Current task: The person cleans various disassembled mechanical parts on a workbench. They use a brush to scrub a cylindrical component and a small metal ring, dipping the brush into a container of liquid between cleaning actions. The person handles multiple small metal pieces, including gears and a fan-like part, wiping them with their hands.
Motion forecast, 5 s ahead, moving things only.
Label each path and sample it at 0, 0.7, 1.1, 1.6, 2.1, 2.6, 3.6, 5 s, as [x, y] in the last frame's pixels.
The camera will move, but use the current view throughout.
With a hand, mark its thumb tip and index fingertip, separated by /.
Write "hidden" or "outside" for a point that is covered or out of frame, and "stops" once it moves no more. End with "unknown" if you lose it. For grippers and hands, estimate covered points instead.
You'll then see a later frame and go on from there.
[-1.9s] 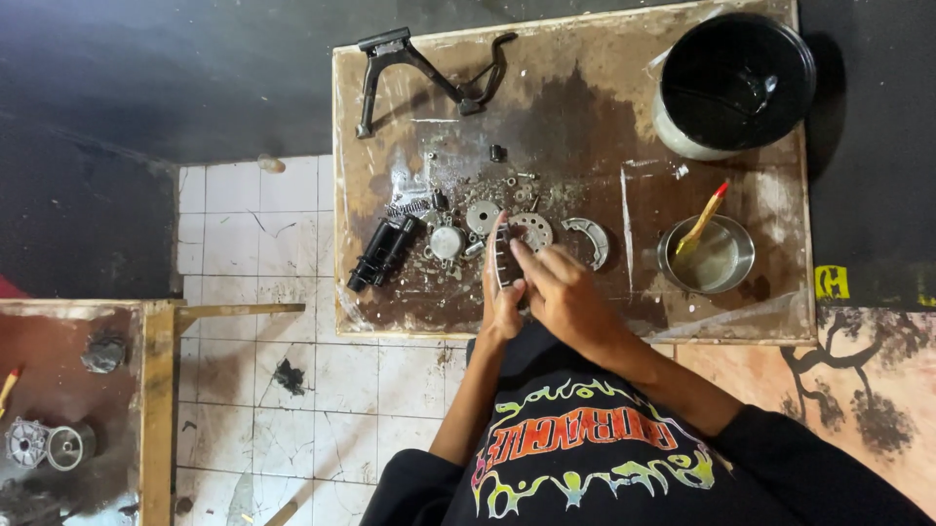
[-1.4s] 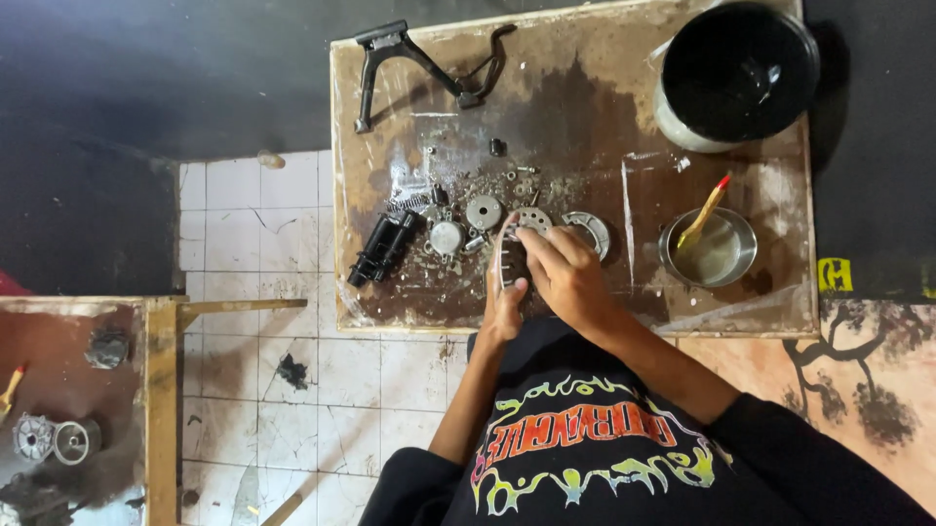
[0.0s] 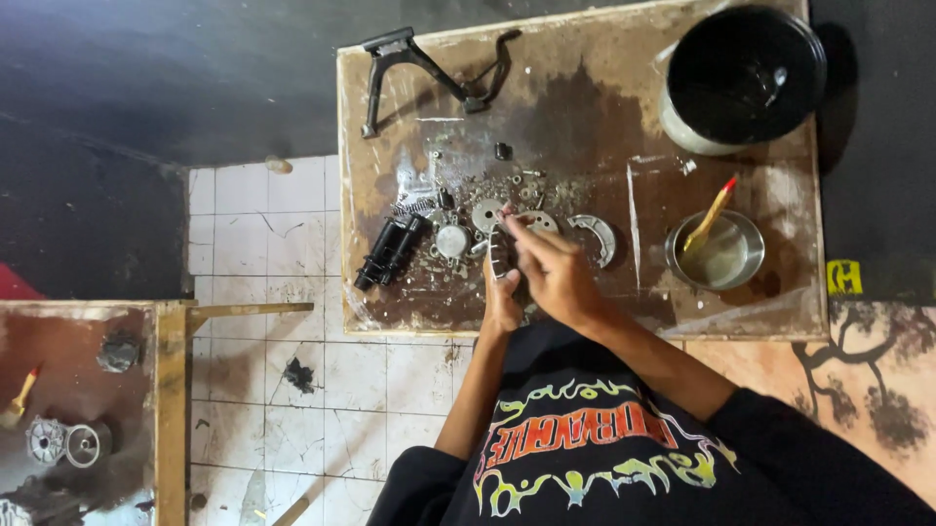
finned metal fan disc: [506, 259] [499, 263] [502, 260] [493, 258] [493, 254] [504, 263] [496, 246] [528, 256]
small brown folded sandpaper strip: [505, 219] [515, 209] [512, 226] [501, 267] [500, 266] [505, 229] [533, 219] [516, 239]
left hand: [518, 275]/[523, 246] [499, 282]/[516, 235] [507, 282]/[514, 235] [489, 278]/[507, 233] [494, 275]/[484, 213] [515, 290]/[494, 218] [499, 258]/[499, 247] [533, 263]/[528, 242]
right hand: [523, 250]/[511, 216] [527, 240]/[521, 209] [529, 255]/[523, 228] [526, 289]/[509, 270] [515, 288]/[504, 268] [519, 254]/[505, 235] [548, 238]/[545, 230] [527, 251]/[525, 241]

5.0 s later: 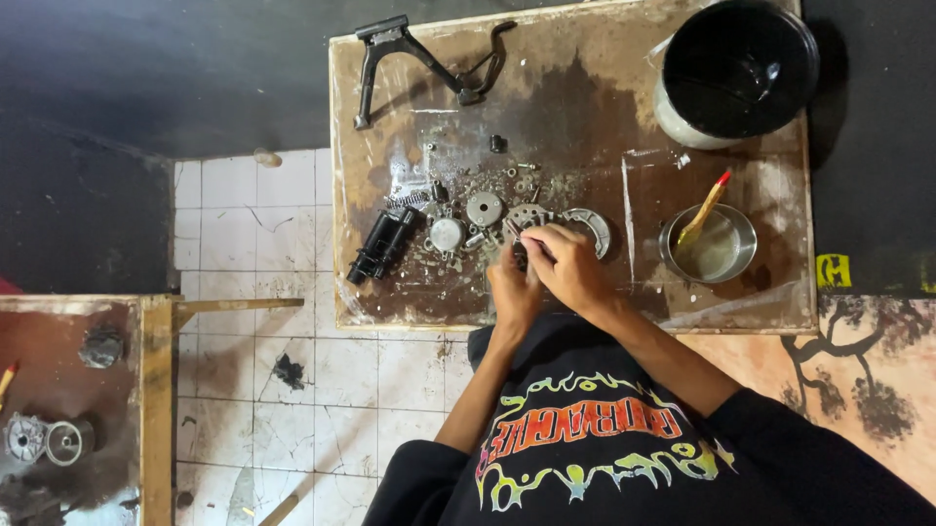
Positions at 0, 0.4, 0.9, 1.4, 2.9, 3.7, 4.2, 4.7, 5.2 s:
small brown folded sandpaper strip: [516, 231] [520, 232] [516, 246] [525, 244] [529, 243] [529, 231] [513, 246] [516, 245] [517, 259]
left hand: [532, 256]/[527, 234] [529, 250]/[523, 232] [521, 251]/[510, 226] [528, 251]/[514, 225] [534, 253]/[527, 239] [481, 242]/[523, 226] [504, 252]/[524, 202] [516, 258]/[550, 247] [501, 258]/[518, 204]
right hand: [527, 244]/[525, 234] [532, 242]/[534, 232] [529, 258]/[537, 259] [533, 262]/[541, 264] [541, 253]/[537, 250] [538, 244]/[536, 229] [524, 263]/[520, 251] [526, 256]/[522, 248] [523, 270]/[519, 262]

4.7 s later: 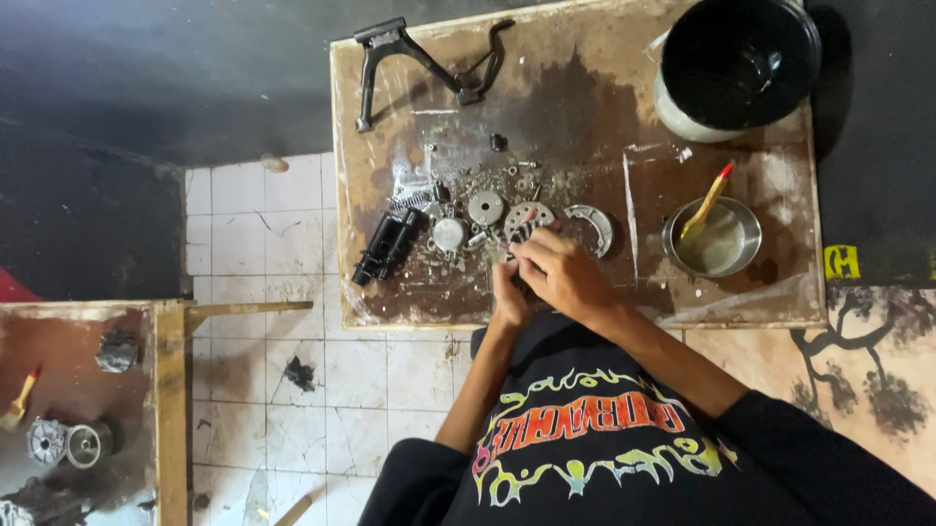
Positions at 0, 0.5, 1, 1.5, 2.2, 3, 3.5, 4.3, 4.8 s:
finned metal fan disc: [525, 253] [515, 252] [523, 257] [511, 252] [514, 256] [510, 261] [494, 250] [515, 232] [510, 234]
small brown folded sandpaper strip: [510, 250] [512, 264] [509, 251] [503, 250] [493, 222] [494, 220] [487, 224] [534, 192] [557, 216]
left hand: [512, 263]/[546, 251] [496, 263]/[512, 210] [507, 276]/[532, 264] [486, 266]/[507, 221] [499, 267]/[516, 228] [493, 269]/[511, 235] [486, 268]/[504, 218] [488, 239]/[515, 234] [503, 231]/[506, 228]
right hand: [521, 260]/[517, 253] [518, 274]/[514, 266] [523, 263]/[520, 255] [514, 260]/[521, 255] [516, 240]/[511, 227] [510, 231]/[505, 220] [503, 251]/[493, 233] [555, 220]/[549, 210] [556, 238]/[559, 221]

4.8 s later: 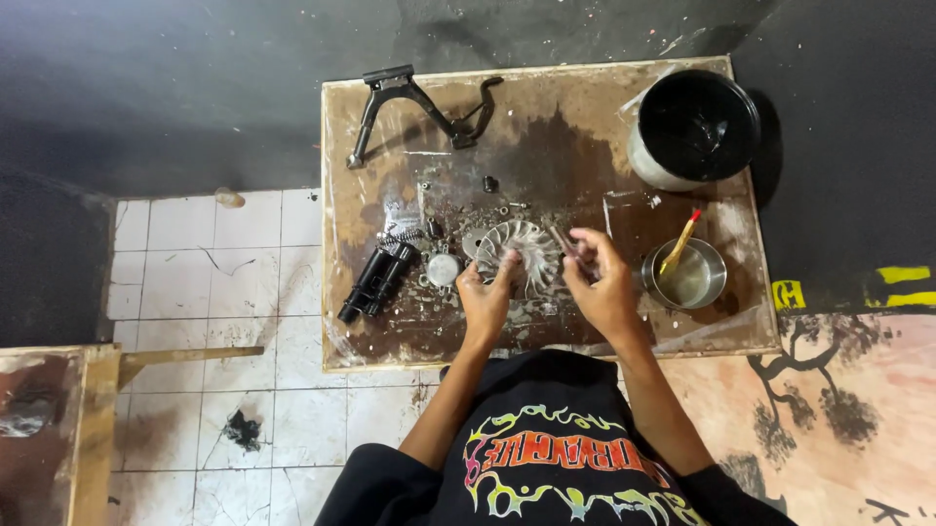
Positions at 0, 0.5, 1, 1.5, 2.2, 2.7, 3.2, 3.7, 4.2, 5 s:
finned metal fan disc: [518, 259] [521, 260] [527, 267] [524, 268] [533, 275] [531, 271] [537, 274] [536, 274] stops
small brown folded sandpaper strip: [565, 243] [546, 249] [528, 254] [517, 278] [526, 279] [527, 280] [526, 277] [529, 262] [530, 287] [543, 270]
left hand: [512, 255]/[512, 253] [464, 248]/[529, 237] [489, 251]/[519, 222] [484, 247]/[519, 225] [495, 240]/[545, 230] [494, 235]/[546, 229] [504, 243]/[542, 229] [500, 247]/[538, 232] [501, 251]/[539, 235] [504, 251]/[550, 263]
right hand: [563, 263]/[566, 247] [561, 266]/[556, 251] [541, 284]/[533, 257] [532, 291]/[519, 273] [548, 292]/[525, 276] [551, 295]/[525, 280] [536, 289]/[528, 273] [540, 279]/[530, 261] [542, 298]/[534, 284] [543, 295]/[536, 285]

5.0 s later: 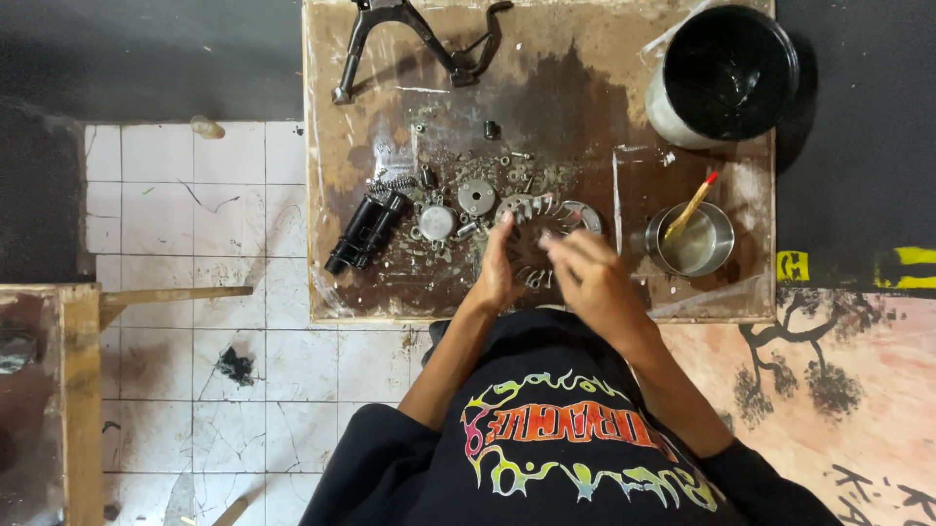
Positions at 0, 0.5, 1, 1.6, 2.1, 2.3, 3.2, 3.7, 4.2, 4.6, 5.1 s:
finned metal fan disc: [532, 247] [529, 221] [548, 233] [545, 235] [546, 233] [545, 232] [547, 235] [541, 235] [532, 237] [527, 244] [528, 245]
small brown folded sandpaper strip: [546, 238] [646, 203] [638, 218] [601, 254] [602, 255] [601, 254] [605, 254] [598, 212] [542, 229] [512, 250] [532, 226]
left hand: [504, 214]/[553, 229] [523, 231]/[520, 216] [522, 240]/[526, 230] [531, 236]/[541, 235] [533, 238]/[545, 237] [530, 233]/[542, 232] [530, 241]/[540, 234] [476, 210]/[547, 199] [486, 217]/[533, 182] [485, 224]/[525, 188] [491, 217]/[538, 194]
right hand: [544, 265]/[536, 254] [650, 221]/[642, 203] [631, 246]/[622, 231] [592, 259]/[589, 272] [592, 258]/[582, 268] [591, 258]/[584, 273] [590, 254]/[582, 265] [588, 244]/[590, 235] [546, 254]/[544, 231] [531, 268]/[520, 245] [541, 253]/[532, 227]

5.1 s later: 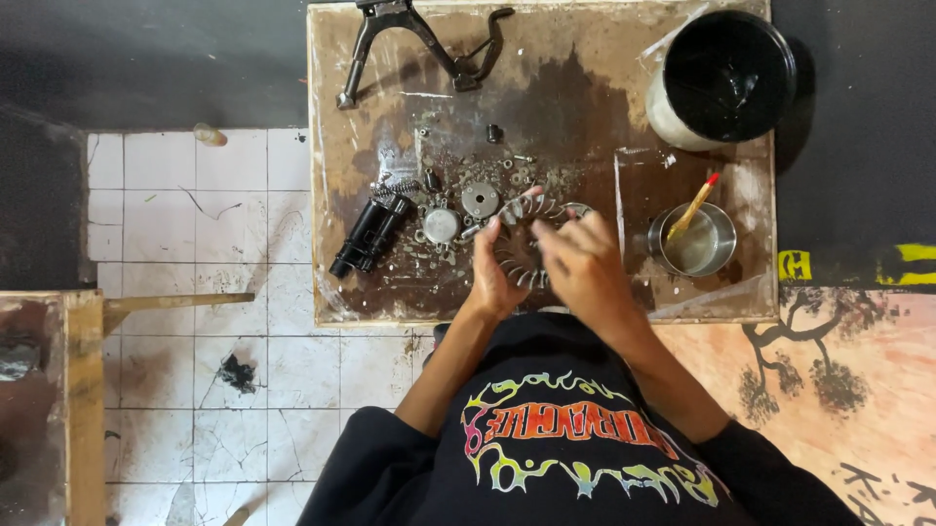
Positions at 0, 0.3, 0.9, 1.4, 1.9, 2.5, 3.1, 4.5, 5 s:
small brown folded sandpaper strip: [534, 225] [540, 225] [530, 267] [545, 237] [535, 246] [533, 243] [539, 256] [535, 241] [549, 235]
left hand: [493, 216]/[539, 194] [493, 218]/[540, 195] [493, 215]/[542, 197] [501, 225]/[549, 223] [498, 220]/[549, 210] [500, 219]/[559, 210] [497, 216]/[553, 206] [495, 216]/[560, 219] [490, 216]/[554, 216]
right hand: [543, 252]/[533, 226] [541, 251]/[533, 234] [546, 279]/[535, 266] [561, 279]/[548, 239] [550, 287]/[541, 245] [549, 285]/[536, 239] [556, 291]/[540, 249] [541, 285]/[538, 239] [561, 259]/[551, 224]

